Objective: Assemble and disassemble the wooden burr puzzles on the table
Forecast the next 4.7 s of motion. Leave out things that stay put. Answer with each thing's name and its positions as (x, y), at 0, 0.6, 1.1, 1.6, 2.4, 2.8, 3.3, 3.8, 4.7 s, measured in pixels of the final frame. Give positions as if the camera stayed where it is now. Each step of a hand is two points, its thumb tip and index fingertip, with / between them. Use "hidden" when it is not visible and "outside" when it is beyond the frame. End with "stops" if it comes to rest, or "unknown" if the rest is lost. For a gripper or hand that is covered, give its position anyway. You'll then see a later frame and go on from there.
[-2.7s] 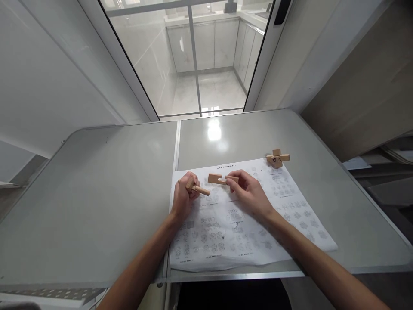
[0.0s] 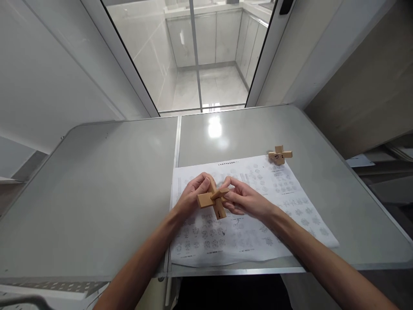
large notched wooden slat: (211, 199) (277, 183) (301, 178) (306, 174) stops
large slotted wooden slat: (217, 204) (277, 183) (301, 178) (306, 174) stops
large notched wooden slat: (217, 195) (279, 180) (304, 179) (308, 172) stops
small notched wooden block: (279, 155) (279, 155) (279, 155) (279, 155) (279, 155) (276, 152) (266, 150) (228, 182) (221, 186)
small notched wooden block: (279, 155) (279, 155) (279, 155) (279, 155) (279, 155) (276, 152) (266, 150) (228, 182) (221, 186)
small narrow-waisted wooden key block: (281, 155) (281, 155) (281, 155) (281, 155) (281, 155) (278, 153) (266, 150) (228, 182) (221, 186)
left hand: (210, 178)/(211, 190) (205, 172)/(210, 178) (205, 173)/(209, 179) (207, 172)/(210, 178) (207, 172)/(209, 178) (207, 173)/(208, 179) (209, 174)/(210, 180) (224, 192)/(220, 174) (228, 197)/(223, 178)
right hand: (223, 192)/(223, 194) (286, 178)/(284, 179) (313, 172)/(308, 176) (290, 195)/(289, 188) (267, 160)/(267, 165) (274, 147)/(268, 154) (262, 154)/(259, 164) (231, 187)/(237, 198) (226, 192)/(234, 199)

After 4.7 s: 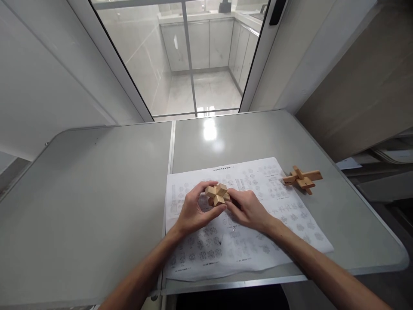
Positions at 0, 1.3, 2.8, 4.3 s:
left hand: (225, 206)/(220, 186) (227, 208)/(216, 184) (214, 188)/(225, 188) (229, 212)/(223, 191)
right hand: (223, 201)/(232, 208) (226, 197)/(222, 197) (224, 205)/(216, 189) (227, 198)/(223, 195)

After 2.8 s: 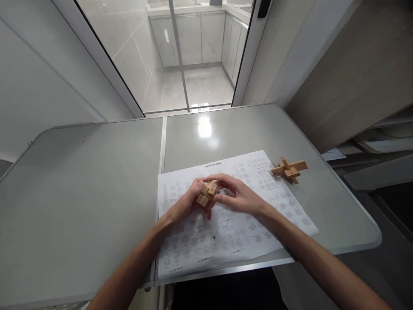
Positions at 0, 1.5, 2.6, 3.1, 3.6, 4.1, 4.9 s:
small notched wooden block: (207, 194) (210, 192) (169, 172) (157, 179) stops
small notched wooden block: (207, 194) (208, 194) (208, 188) (212, 187) (217, 189) (223, 195) (237, 206)
small narrow-waisted wooden key block: (208, 193) (208, 193) (204, 187) (208, 185) (213, 184) (226, 184) (224, 178)
left hand: (203, 182)/(215, 182) (219, 205)/(213, 185) (177, 177)/(166, 167) (167, 183)/(153, 173) (211, 188)/(206, 187) (223, 197)/(214, 204) (229, 205)/(228, 214)
right hand: (213, 198)/(205, 183) (216, 191)/(213, 189) (211, 194)/(215, 183) (213, 191)/(216, 183) (219, 186)/(218, 184) (221, 180)/(226, 187) (228, 168)/(235, 180)

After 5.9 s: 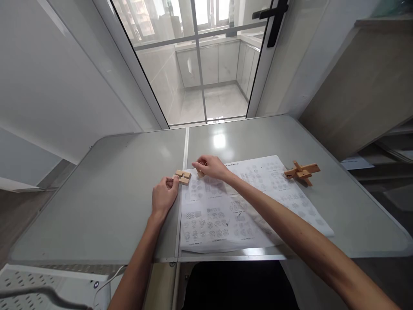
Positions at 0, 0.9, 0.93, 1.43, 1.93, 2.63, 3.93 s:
large notched wooden slat: (301, 173) (301, 173) (301, 173) (301, 173) (299, 169) (223, 168) (216, 188)
large slotted wooden slat: (301, 173) (301, 173) (301, 173) (301, 173) (299, 169) (223, 168) (213, 181)
large notched wooden slat: (302, 171) (302, 171) (302, 171) (302, 171) (302, 169) (222, 168) (220, 182)
small narrow-waisted wooden key block: (200, 171) (188, 168) stops
left hand: (177, 176)/(176, 184) (178, 177)/(173, 183) (178, 177)/(173, 182) (179, 178)/(174, 179) (213, 180)/(213, 180) (215, 183)/(209, 169) (222, 199)/(214, 166)
right hand: (192, 164)/(197, 168) (186, 167)/(188, 169) (186, 166)/(188, 168) (261, 170)/(258, 177) (304, 163)/(300, 172) (219, 172)/(227, 183) (221, 184)/(221, 189)

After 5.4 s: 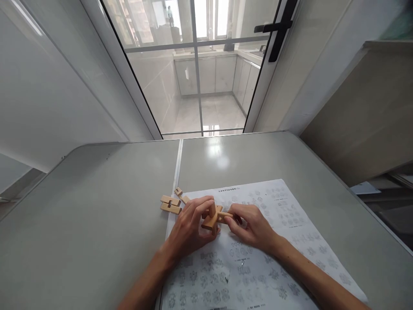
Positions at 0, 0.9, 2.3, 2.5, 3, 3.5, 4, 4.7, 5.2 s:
large notched wooden slat: (210, 220) (210, 216) (172, 223) (175, 226) (179, 222) stops
large slotted wooden slat: (212, 212) (209, 209) (210, 221) (211, 221) (218, 224) (215, 225) (214, 230) (210, 232) (189, 229)
large notched wooden slat: (222, 216) (217, 217) (214, 223) (216, 223) (222, 224) (224, 224) (226, 226) (228, 226) (234, 210)
left hand: (211, 223)/(216, 203) (217, 237)/(206, 187) (187, 225)/(162, 208) (188, 229)/(166, 208) (227, 247)/(215, 199) (221, 240)/(215, 204) (220, 245)/(214, 208) (219, 248)/(210, 208) (201, 244)/(189, 207)
right hand: (227, 217)/(239, 227) (226, 219)/(233, 228) (224, 221)/(230, 229) (224, 218)/(230, 228) (231, 213)/(237, 229) (231, 212)/(240, 228) (233, 213)/(243, 230) (233, 213)/(245, 229) (242, 201)/(251, 216)

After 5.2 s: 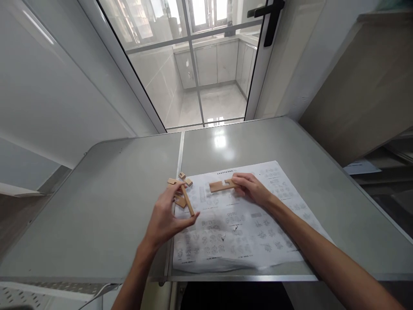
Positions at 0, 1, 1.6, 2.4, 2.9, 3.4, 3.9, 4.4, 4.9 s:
large slotted wooden slat: (187, 201) (176, 206) (175, 203) stops
large notched wooden slat: (223, 185) (222, 180) (215, 195) (175, 217) (175, 215) stops
left hand: (198, 212)/(187, 185) (188, 205)/(169, 197) (197, 199)/(197, 196) (165, 207)/(163, 223) (166, 206)/(162, 219) (168, 201)/(160, 214) (232, 197)/(226, 201) stops
right hand: (231, 178)/(239, 191) (231, 174)/(240, 187) (224, 187)/(232, 199) (220, 198)/(223, 201) (220, 197)/(223, 201) (220, 197)/(223, 200) (222, 188)/(227, 192) stops

